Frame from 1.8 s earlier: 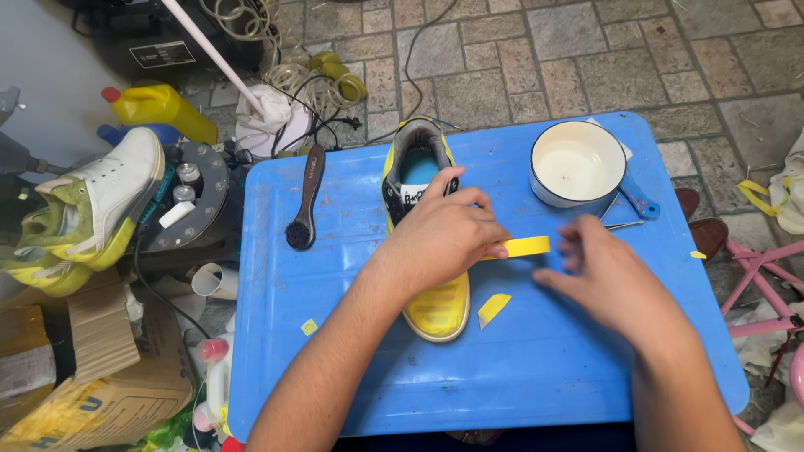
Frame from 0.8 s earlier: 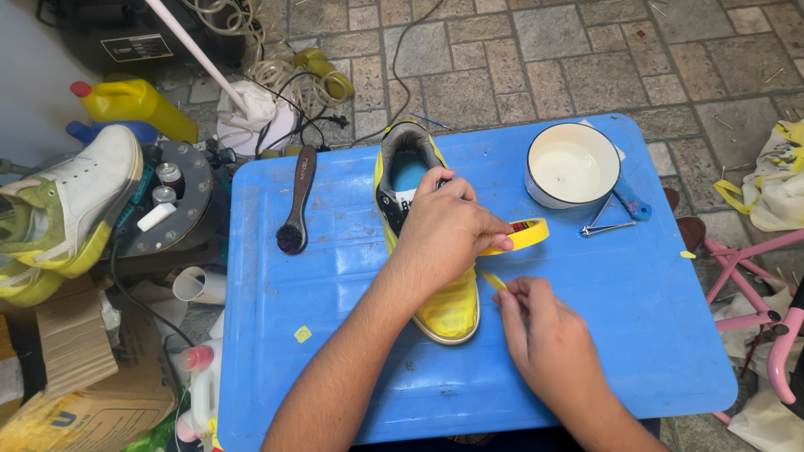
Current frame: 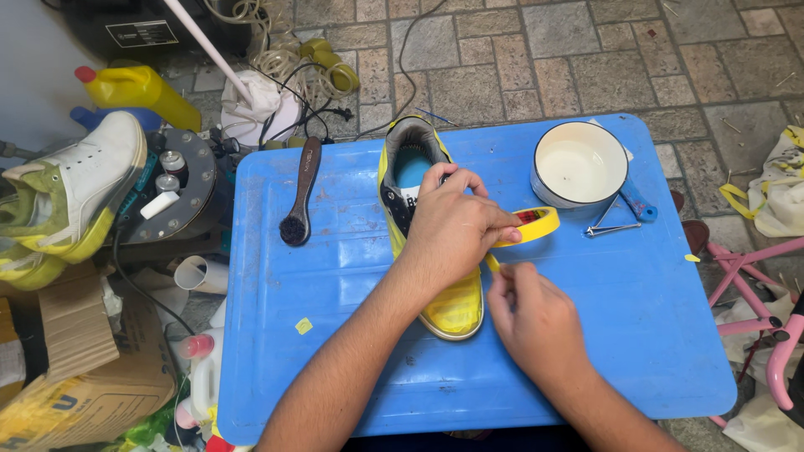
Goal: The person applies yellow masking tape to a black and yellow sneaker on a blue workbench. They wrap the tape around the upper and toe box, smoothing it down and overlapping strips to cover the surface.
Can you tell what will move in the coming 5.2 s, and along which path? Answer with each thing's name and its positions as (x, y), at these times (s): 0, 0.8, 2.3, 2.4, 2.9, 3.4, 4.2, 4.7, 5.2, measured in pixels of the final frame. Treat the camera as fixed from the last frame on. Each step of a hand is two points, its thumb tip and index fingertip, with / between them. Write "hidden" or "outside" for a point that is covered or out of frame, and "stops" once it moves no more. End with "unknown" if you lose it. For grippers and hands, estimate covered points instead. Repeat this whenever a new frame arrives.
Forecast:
black sneaker covered in yellow tape: (430, 227) (428, 236) (423, 221) (420, 221) (419, 220) (414, 218) (414, 226) (414, 224) (438, 231)
roll of yellow masking tape: (523, 226) (329, 277) stops
small blade with yellow taped handle: (492, 264) (533, 283) (533, 283) (533, 283) (533, 283) (533, 283) hidden hidden hidden
left hand: (519, 240)/(518, 224) (367, 296)/(348, 291) (403, 271)/(412, 262) (412, 291)/(417, 273) (408, 275)/(411, 265) (428, 289)/(376, 233) (430, 321)/(362, 241) (449, 268)/(364, 229) (499, 327)/(415, 259)
right hand: (496, 283)/(508, 278) (473, 342)/(471, 301) (446, 261)/(473, 203) (451, 256)/(469, 201) (461, 246)/(464, 195) (471, 263)/(473, 188) (458, 289)/(456, 281) (486, 271)/(466, 268) (475, 244)/(481, 233)

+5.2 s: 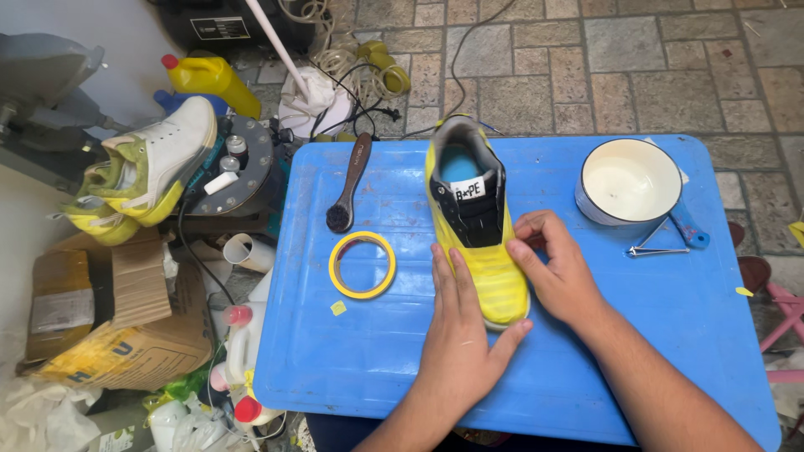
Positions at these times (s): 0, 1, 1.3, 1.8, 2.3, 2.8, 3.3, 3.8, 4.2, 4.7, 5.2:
roll of yellow masking tape: (362, 265) (446, 242) (513, 212) (501, 224) (500, 226) (517, 223) (521, 242) (529, 277) (536, 256) (553, 234) (551, 230)
left hand: (526, 326)/(450, 249) (406, 271)/(418, 262) (448, 226)/(461, 195) (477, 274)/(451, 238) (461, 259)/(455, 251) (439, 248)/(432, 235) (455, 247)/(461, 235) (469, 262)/(462, 236) (447, 247)/(407, 229) (440, 240)/(408, 231) (443, 238)/(414, 232)
right hand: (510, 243)/(518, 233) (512, 273)/(525, 214) (536, 243)/(535, 216) (546, 234)/(514, 219) (537, 245)/(517, 229) (543, 242)/(533, 206) (525, 250)/(544, 203) (513, 247)/(515, 221) (541, 228)/(551, 231) (573, 209)/(566, 202) (560, 205)/(546, 199)

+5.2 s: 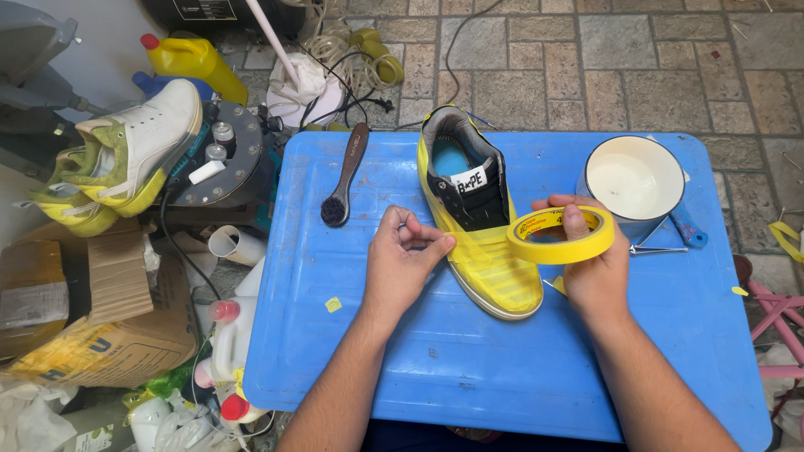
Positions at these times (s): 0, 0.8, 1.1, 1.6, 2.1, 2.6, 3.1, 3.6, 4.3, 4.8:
black sneaker covered in yellow tape: (476, 216) (481, 218) (482, 218) (476, 221) (462, 230) (465, 229) (462, 229) (458, 229) stops
roll of yellow masking tape: (560, 234) (553, 249) (567, 236) (554, 230) (533, 253) (536, 253) (544, 256) stops
small blade with yellow taped handle: (558, 285) (558, 285) (558, 285) hidden hidden hidden (577, 306) (526, 283) hidden hidden
left hand: (448, 239)/(418, 233) (489, 235)/(479, 186) (494, 243)/(478, 203) (491, 238)/(463, 213) (487, 239)/(458, 211) (515, 278)/(512, 237) (518, 273)/(520, 248) (510, 271)/(520, 249) stops
right hand: (571, 208)/(555, 201) (548, 225)/(567, 210) (555, 211)/(573, 202) (546, 220)/(558, 209) (527, 243)/(542, 251) (545, 256)/(549, 236) (567, 310)/(588, 299) (525, 295)/(540, 284) (505, 268)/(515, 268) (508, 272)/(519, 269)

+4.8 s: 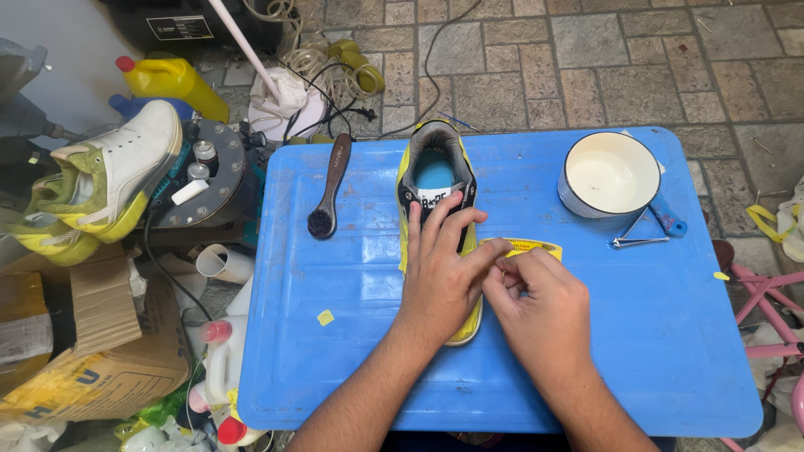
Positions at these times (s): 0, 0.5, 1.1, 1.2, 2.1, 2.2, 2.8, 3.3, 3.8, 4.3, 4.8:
roll of yellow masking tape: (524, 251) (522, 250) (519, 252) (520, 255) (533, 267) (533, 267) (533, 267) (534, 264) (536, 261) (531, 234) (507, 236)
small blade with yellow taped handle: hidden (496, 264) (505, 268) (514, 273) (588, 281) (591, 277) (587, 283) stops
left hand: (494, 267)/(505, 247) (491, 270)/(504, 248) (494, 269)/(505, 247) (497, 277)/(507, 252) (490, 236)/(421, 169) (486, 236)/(391, 171) (461, 255)/(389, 176) (408, 256)/(399, 180) (406, 252)/(386, 178) (404, 229)/(385, 186) (471, 251)/(471, 213)
right hand: (492, 270)/(502, 267) (501, 274)/(509, 263) (513, 278)/(521, 268) (534, 287)/(539, 276) (596, 284)/(601, 273) (587, 288)/(595, 264) (468, 259)/(489, 222) (486, 249)/(495, 234) (539, 314)/(537, 289) (537, 275)/(540, 249) (525, 292)/(514, 269)

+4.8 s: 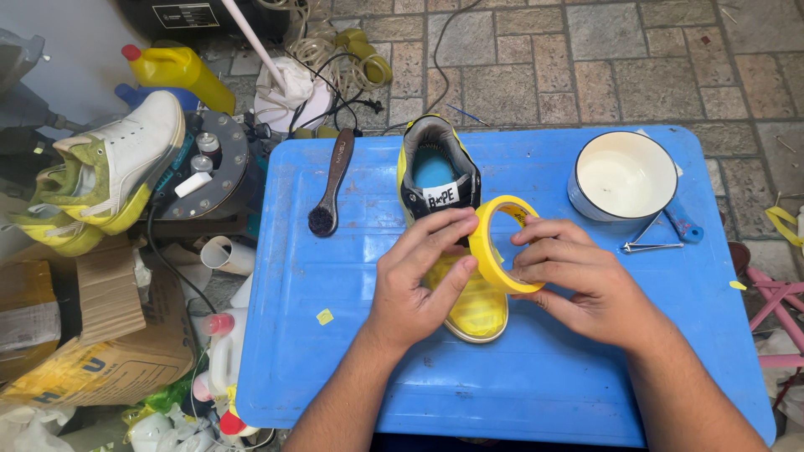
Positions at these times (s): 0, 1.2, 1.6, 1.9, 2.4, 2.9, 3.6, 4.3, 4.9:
roll of yellow masking tape: (509, 245) (524, 280) (506, 258) (507, 257) (513, 259) (505, 264) (512, 259) (519, 269) (533, 241)
left hand: (472, 258)/(473, 220) (464, 254)/(472, 258) (396, 246)/(400, 250) (398, 244)/(399, 244) (401, 249)/(401, 248) (403, 245)/(403, 246) (405, 248)/(396, 232) (474, 293)/(445, 221) (469, 281)/(445, 222)
right hand: (527, 299)/(517, 276) (499, 257)/(491, 246) (531, 238)/(542, 245) (533, 236)/(529, 219) (538, 238)/(531, 229) (531, 243)/(526, 234) (519, 237)/(525, 227) (523, 239)/(549, 229) (526, 227)/(543, 217)

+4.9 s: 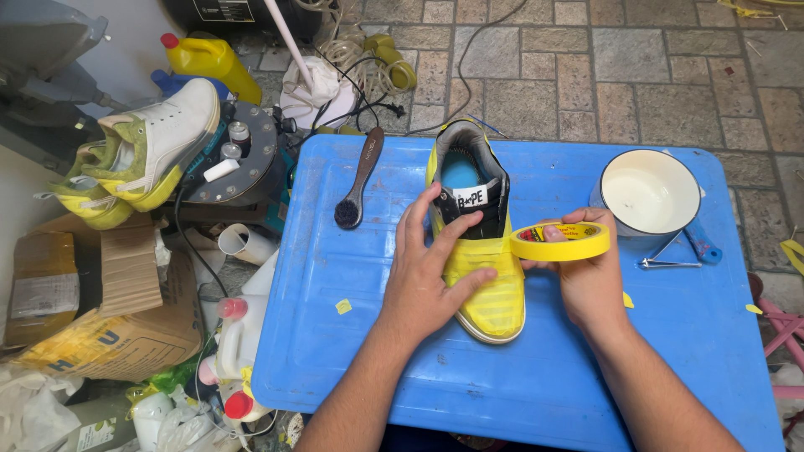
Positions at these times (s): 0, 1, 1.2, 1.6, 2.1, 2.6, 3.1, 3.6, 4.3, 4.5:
black sneaker covered in yellow tape: (475, 231) (480, 231) (478, 229) (485, 246) (487, 250) (489, 250) (471, 241) (463, 237) stops
roll of yellow masking tape: (559, 241) (557, 240) (557, 239) (569, 233) (569, 233) (569, 236) (547, 249) (541, 243) stops
small blade with yellow taped handle: (627, 300) (627, 300) (627, 300) (627, 300) (627, 300) (627, 300) (627, 300) (627, 300) (616, 292) (613, 290)
left hand: (495, 275)/(477, 215) (495, 241)/(487, 191) (508, 227)/(487, 165) (507, 257)/(476, 237) (505, 274)/(485, 240) (514, 286)/(483, 210) (509, 303)/(508, 231) (506, 280)/(498, 231) (548, 316)/(547, 256) (549, 322)/(545, 261)
right hand: (551, 229)/(569, 220) (548, 226)/(566, 217) (547, 226)/(565, 216) (548, 226)/(572, 205) (547, 228)/(547, 230) (552, 228)/(571, 208) (538, 230)/(553, 226) (536, 231)/(553, 235) (572, 260)/(592, 222) (612, 304)/(625, 280)

